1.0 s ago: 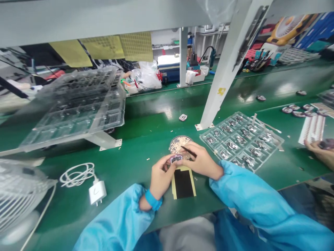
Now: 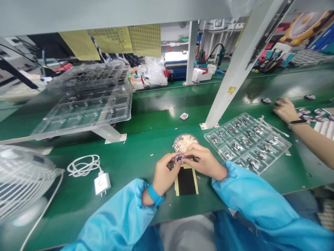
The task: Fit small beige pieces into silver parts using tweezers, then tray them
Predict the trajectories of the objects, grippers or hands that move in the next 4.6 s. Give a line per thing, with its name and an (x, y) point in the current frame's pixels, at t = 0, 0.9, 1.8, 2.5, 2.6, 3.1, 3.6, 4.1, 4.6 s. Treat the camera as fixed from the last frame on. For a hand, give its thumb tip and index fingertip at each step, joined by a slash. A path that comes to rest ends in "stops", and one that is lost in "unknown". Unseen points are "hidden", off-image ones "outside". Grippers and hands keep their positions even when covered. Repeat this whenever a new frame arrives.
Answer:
black tweezers: (190, 157) (201, 142) (196, 156) (195, 164) (195, 165) (194, 166) (198, 162) (210, 159) (246, 143)
small silver-purple housing: (178, 158) (163, 122) (154, 127) stops
small silver-purple housing: (184, 116) (184, 116) (176, 171) (175, 170) (175, 170) (175, 169) (174, 169) (175, 166) (179, 168)
left hand: (180, 161)/(182, 155) (169, 121)/(165, 114) (179, 166)/(180, 162) (176, 167)/(180, 161) (176, 167)/(180, 162) (176, 167)/(181, 162) (176, 166)/(182, 161) (176, 165)/(179, 156) (181, 165)/(179, 164)
right hand: (184, 161)/(182, 157) (196, 142)/(196, 143) (191, 159)/(191, 157) (190, 168)/(189, 165) (189, 169)/(188, 166) (189, 169)/(187, 166) (189, 167)/(189, 165) (213, 152)/(209, 158) (240, 147)/(240, 143)

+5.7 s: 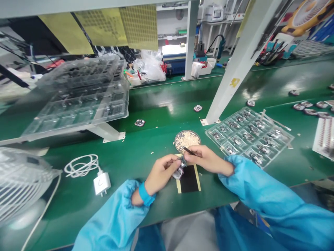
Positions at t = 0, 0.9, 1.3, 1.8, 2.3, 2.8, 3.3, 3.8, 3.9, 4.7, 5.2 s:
black tweezers: (190, 151) (197, 146) (194, 150) (192, 149) (192, 153) (190, 152) (194, 148) (190, 157) (190, 157) (204, 138) (228, 146)
small silver-purple housing: (178, 172) (174, 158) (177, 155) (176, 156) (176, 156) (178, 157) (176, 158) (175, 158) (175, 158) (157, 123) (146, 131)
small silver-purple housing: (198, 108) (198, 108) (198, 108) (198, 108) (198, 108) (198, 108) (198, 108) (198, 108) (198, 108) (198, 108) (182, 115)
small circuit board: (182, 160) (183, 152) (180, 154) (179, 157) (179, 156) hidden hidden hidden hidden hidden hidden
left hand: (182, 161)/(181, 165) (173, 154)/(178, 151) (180, 164)/(179, 147) (180, 162)/(180, 149) (181, 162)/(179, 149) (181, 161)/(182, 153) (178, 160)/(181, 154) (178, 162)/(182, 155) (177, 162)/(182, 155) (158, 123)/(155, 118) (186, 118)/(181, 114)
right hand: (184, 160)/(187, 162) (187, 154)/(187, 152) (183, 156)/(187, 162) (183, 154)/(188, 160) (182, 159)/(183, 151) (178, 159)/(182, 158) (183, 153)/(183, 150) (184, 161)/(181, 158) (184, 161)/(180, 158) (199, 138)/(197, 140) (219, 147)/(215, 146)

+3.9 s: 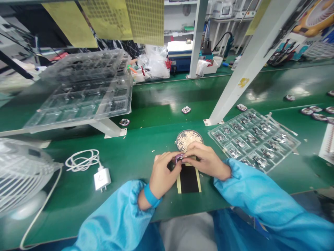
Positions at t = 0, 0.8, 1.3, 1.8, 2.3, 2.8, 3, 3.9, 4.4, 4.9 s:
black tweezers: (192, 158) (207, 138) (232, 148) (204, 155) (204, 156) (202, 161) (201, 161) (210, 169) (229, 125) (210, 137)
small silver-purple housing: (178, 159) (161, 122) (140, 127) stops
small silver-purple housing: (186, 109) (186, 109) (186, 115) (178, 173) (177, 169) (177, 169) (177, 169) (176, 168) (187, 169) (182, 160)
left hand: (179, 162)/(184, 155) (160, 121)/(157, 115) (189, 117)/(184, 113) (180, 163)/(182, 159) (178, 164)/(184, 158) (177, 165)/(183, 160) (177, 165)/(183, 160) (178, 163)/(182, 156) (182, 157)/(179, 158) (177, 155)/(177, 151)
right hand: (185, 161)/(182, 158) (202, 139)/(200, 141) (222, 149)/(218, 148) (196, 159)/(197, 155) (196, 160)/(197, 158) (192, 165)/(192, 162) (191, 165)/(191, 162) (209, 166)/(208, 171) (226, 129)/(229, 127) (202, 141)/(206, 139)

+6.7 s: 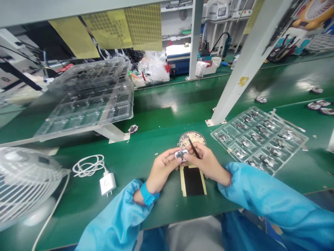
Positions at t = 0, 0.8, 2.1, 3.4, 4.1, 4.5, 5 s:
black tweezers: (194, 149) (194, 149) (192, 154) (224, 147) (203, 155) (212, 156) (206, 167)
small silver-purple housing: (182, 155) (182, 157) (178, 156) (157, 118) stops
small silver-purple housing: (233, 110) (233, 110) (233, 110) (209, 112) (184, 170) (182, 168) (184, 166)
left hand: (183, 159)/(183, 149) (179, 157)/(182, 150) (180, 159)/(184, 154) (204, 116)/(210, 109) (187, 165)/(184, 162) (186, 164)/(183, 162) (186, 163)/(183, 161)
right hand: (184, 156)/(187, 152) (184, 157)/(185, 151) (186, 158)/(183, 155) (219, 147)/(220, 149) (196, 160)/(196, 157) (200, 161)/(200, 159) (198, 171)/(195, 168)

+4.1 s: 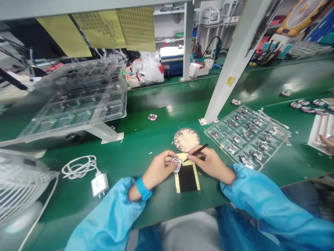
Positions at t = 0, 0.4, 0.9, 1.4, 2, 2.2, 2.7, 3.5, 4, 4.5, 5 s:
black tweezers: (196, 152) (204, 152) (198, 163) (200, 163) (202, 164) (202, 163) (203, 164) (202, 165) (200, 163) (207, 172) (207, 169)
small silver-purple housing: (176, 165) (175, 163) (176, 162) (176, 163) (175, 163) (174, 163) (173, 161) (172, 160) (181, 164) stops
left hand: (181, 163)/(178, 160) (179, 162)/(177, 159) (179, 161)/(177, 159) (179, 161)/(177, 159) (178, 158)/(177, 158) (177, 157)/(176, 157) (177, 156)/(176, 156) (175, 153)/(175, 154) (179, 162)/(181, 157) (180, 164)/(183, 159) (180, 165)/(184, 161)
right hand: (189, 157)/(189, 155) (192, 157)/(193, 156) (190, 167)/(187, 164) (190, 166)/(189, 164) (190, 169)/(190, 165) (190, 169)/(190, 164) (191, 169)/(192, 166) (190, 173)/(192, 170) (192, 168)/(191, 164) (193, 171)/(187, 169) (193, 171)/(190, 168)

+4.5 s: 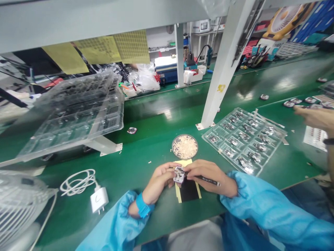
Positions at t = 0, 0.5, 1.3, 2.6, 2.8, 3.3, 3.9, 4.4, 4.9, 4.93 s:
black tweezers: (206, 179) (205, 177) (219, 180) (220, 137) (219, 137) (220, 136) (187, 158) (185, 156) stops
small silver-purple housing: (179, 175) (179, 176) (183, 179) (177, 175) (176, 172) (174, 173) (167, 162) (172, 163) stops
small circuit board: hidden hidden hidden hidden hidden (214, 140) (173, 163) stops
left hand: (179, 173)/(182, 167) (179, 174)/(183, 168) (184, 178)/(186, 169) (181, 170)/(180, 168) (179, 167)/(179, 168) (176, 165)/(177, 169) (169, 164)/(169, 155) (176, 171)/(173, 156) stops
right hand: (192, 179)/(186, 178) (192, 179)/(188, 177) (203, 184)/(202, 179) (215, 138)/(223, 142) (213, 140)/(221, 140) (216, 139)/(218, 139) (176, 167)/(179, 163) (175, 164)/(180, 171) stops

